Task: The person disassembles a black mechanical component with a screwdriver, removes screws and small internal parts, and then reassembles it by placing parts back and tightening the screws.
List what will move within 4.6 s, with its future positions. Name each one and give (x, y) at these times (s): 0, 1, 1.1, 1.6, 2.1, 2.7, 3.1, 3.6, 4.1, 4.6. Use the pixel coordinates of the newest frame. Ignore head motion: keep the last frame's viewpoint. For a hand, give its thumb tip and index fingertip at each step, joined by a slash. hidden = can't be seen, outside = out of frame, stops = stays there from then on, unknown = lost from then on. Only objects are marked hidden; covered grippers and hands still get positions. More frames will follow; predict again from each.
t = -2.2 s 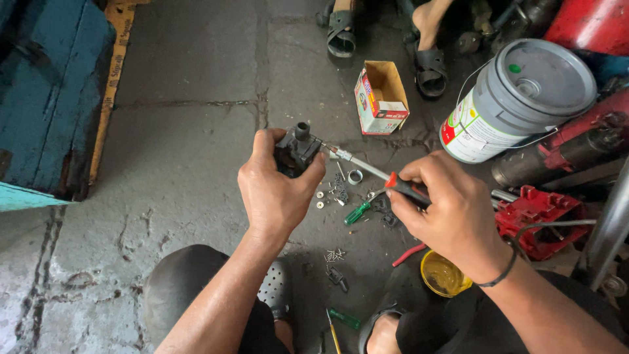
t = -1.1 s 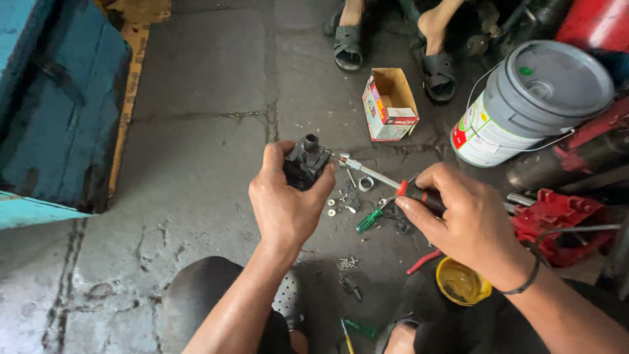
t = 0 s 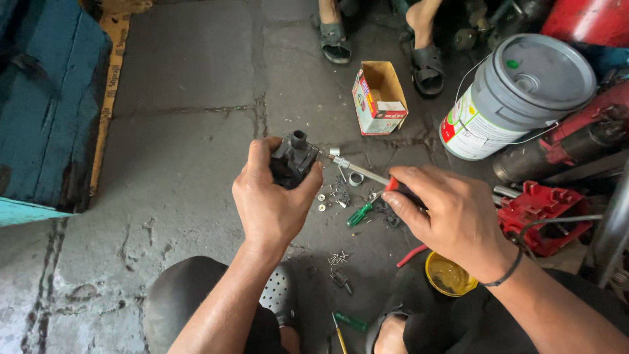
black plastic pump housing: (293, 160) (285, 164) (281, 165) (288, 165) (284, 163) (285, 168) (280, 166) (288, 170) (282, 165) (285, 158)
red and black handled screwdriver: (391, 184) (389, 184) (388, 181) (383, 195) (374, 187) (375, 207) (372, 203) (379, 213) (383, 188) (373, 195)
left hand: (316, 164)/(282, 148) (310, 167)/(274, 148) (309, 167)/(273, 150) (313, 169)/(280, 155) (303, 170)/(276, 139) (309, 172)/(286, 144) (304, 167)/(284, 139) (310, 173)/(289, 141) (305, 165)/(283, 137) (306, 161)/(284, 135)
right hand: (387, 196)/(395, 174) (387, 197)/(399, 180) (385, 195)/(397, 178) (380, 214)/(385, 187) (386, 209)/(363, 180) (379, 223)/(364, 195) (377, 217)/(384, 198) (386, 221)/(385, 216) (384, 197)/(391, 178) (374, 215)/(380, 192)

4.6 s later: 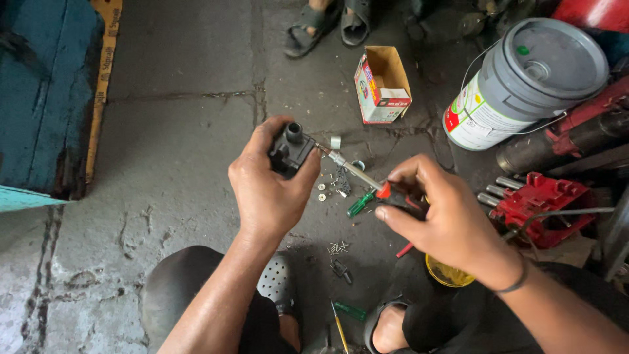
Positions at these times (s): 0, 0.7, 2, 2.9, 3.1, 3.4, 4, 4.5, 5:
black plastic pump housing: (291, 149) (296, 156) (303, 162) (299, 157) (295, 156) (294, 159) (293, 154) (299, 161) (298, 158)
red and black handled screwdriver: (383, 190) (387, 193) (394, 202) (393, 202) (388, 192) (386, 197) (385, 183) (388, 203) (377, 188)
left hand: (314, 153)/(291, 124) (319, 159)/(296, 129) (328, 163)/(304, 135) (323, 164)/(302, 134) (319, 160)/(296, 131) (320, 164)/(296, 135) (317, 157)/(292, 133) (323, 165)/(301, 136) (321, 163)/(300, 141)
right hand: (384, 211)/(391, 187) (395, 212)/(393, 193) (399, 212)/(401, 199) (399, 212)/(387, 205) (387, 209)/(392, 180) (384, 212)/(383, 187) (387, 200)/(381, 174) (391, 204)/(377, 198) (377, 208)/(375, 182)

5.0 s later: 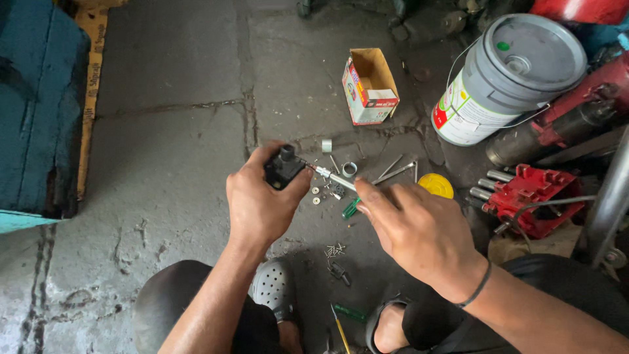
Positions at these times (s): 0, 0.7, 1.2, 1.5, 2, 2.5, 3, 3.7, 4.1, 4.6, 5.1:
black plastic pump housing: (284, 167) (282, 170) (288, 170) (285, 169) (291, 178) (291, 177) (291, 178) (299, 188) (295, 177) (314, 195) (337, 197)
red and black handled screwdriver: (362, 193) (360, 187) (379, 207) (360, 192) (381, 219) (364, 202) (376, 223) (365, 221) (366, 214) (380, 197) (389, 189)
left hand: (307, 171)/(285, 150) (304, 176)/(282, 156) (309, 178)/(288, 139) (308, 172)/(285, 145) (315, 185)/(294, 146) (313, 183)/(292, 146) (313, 184)/(295, 145) (318, 198)/(305, 152) (318, 183)/(299, 150) (280, 149)/(306, 150) (311, 154)/(350, 173)
right hand: (363, 212)/(359, 187) (372, 210)/(354, 181) (377, 213)/(360, 201) (368, 212)/(354, 181) (375, 217)/(358, 210) (361, 218)/(357, 190) (371, 205)/(344, 221) (362, 217)/(381, 254) (365, 210)/(371, 244) (365, 199)/(354, 196) (370, 189)/(363, 195)

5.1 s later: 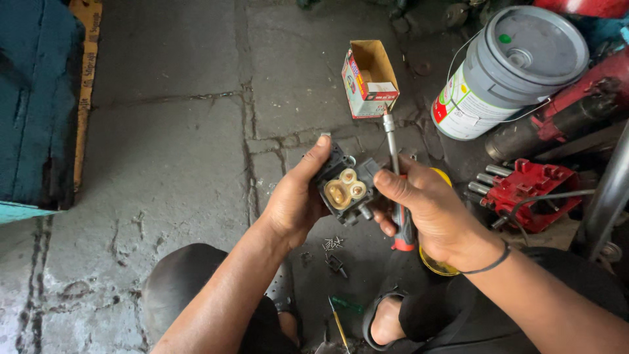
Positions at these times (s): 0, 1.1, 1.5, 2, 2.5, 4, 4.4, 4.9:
black plastic pump housing: (344, 184) (324, 170) (308, 146) (317, 156) (327, 162) (319, 153) (323, 156) (351, 167)
red and black handled screwdriver: (397, 175) (384, 182) (357, 237) (358, 250) (357, 246) (361, 242) stops
small silver screw: hidden hidden hidden hidden hidden hidden (383, 101) (378, 147)
left hand: (318, 140)/(356, 160) (299, 134)/(320, 149) (281, 111)/(303, 128) (289, 130)/(310, 136) (286, 134)/(315, 140) (286, 124)/(309, 134) (305, 123)/(315, 137) (335, 127)/(342, 148)
right hand: (379, 175)/(370, 181) (373, 182)/(369, 178) (349, 232)/(348, 238) (352, 244)/(357, 247) (357, 248)/(363, 245) (353, 209)/(357, 215) (390, 99)/(391, 99) (388, 145)/(393, 137)

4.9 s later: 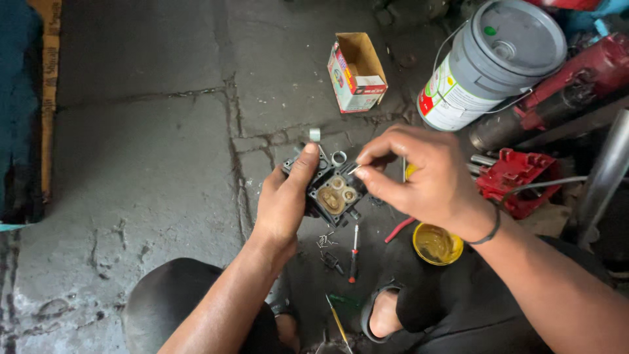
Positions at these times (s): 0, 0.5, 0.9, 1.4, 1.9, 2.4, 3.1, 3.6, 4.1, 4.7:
black plastic pump housing: (327, 187) (335, 195) (328, 199) (323, 196) (323, 193) (321, 195) (306, 165) (313, 167) (311, 170) (296, 172)
red and black handled screwdriver: (355, 252) (355, 252) (355, 252) (355, 252) (355, 252) (355, 252) (350, 251) (351, 255) (357, 225) (374, 145)
small silver screw: (353, 170) (348, 175) (337, 181) hidden hidden hidden hidden hidden hidden hidden
left hand: (309, 148)/(318, 165) (321, 149)/(301, 163) (312, 152)/(310, 182) (320, 153)/(310, 180) (326, 155)/(305, 183) (326, 154)/(303, 181) (251, 124)/(293, 120) (264, 120)/(306, 131) (265, 121)/(304, 132) (249, 121)/(285, 127)
right hand: (363, 168)/(368, 160) (354, 176)/(361, 166) (344, 184)/(348, 173) (340, 190)/(341, 178) (341, 188)/(341, 177) (331, 186)/(350, 178) (336, 256)/(346, 241) (333, 262)/(345, 263) (331, 247)/(339, 261) (374, 159)/(365, 156)

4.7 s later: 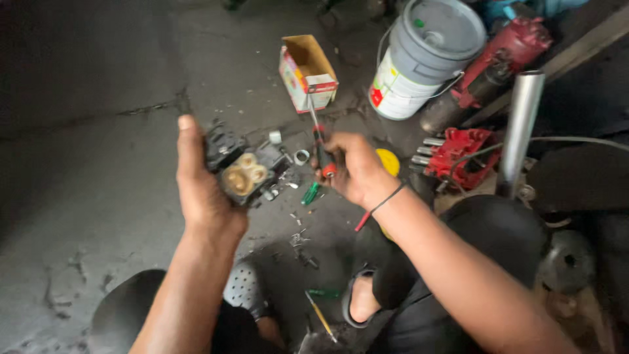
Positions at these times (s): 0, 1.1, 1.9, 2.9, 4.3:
black plastic pump housing: (243, 167) (225, 174) (221, 177) (204, 153) (203, 149)
red and black handled screwdriver: (319, 131) (315, 167) (311, 173) (313, 176) (305, 180)
left hand: (182, 121)/(225, 124) (201, 136)/(200, 149) (214, 139)/(203, 148) (235, 142)/(202, 149) (235, 142)/(194, 143)
right hand: (328, 146)/(319, 144) (327, 180)/(323, 157) (319, 185)/(314, 162) (316, 187)/(328, 164) (302, 193)/(302, 174)

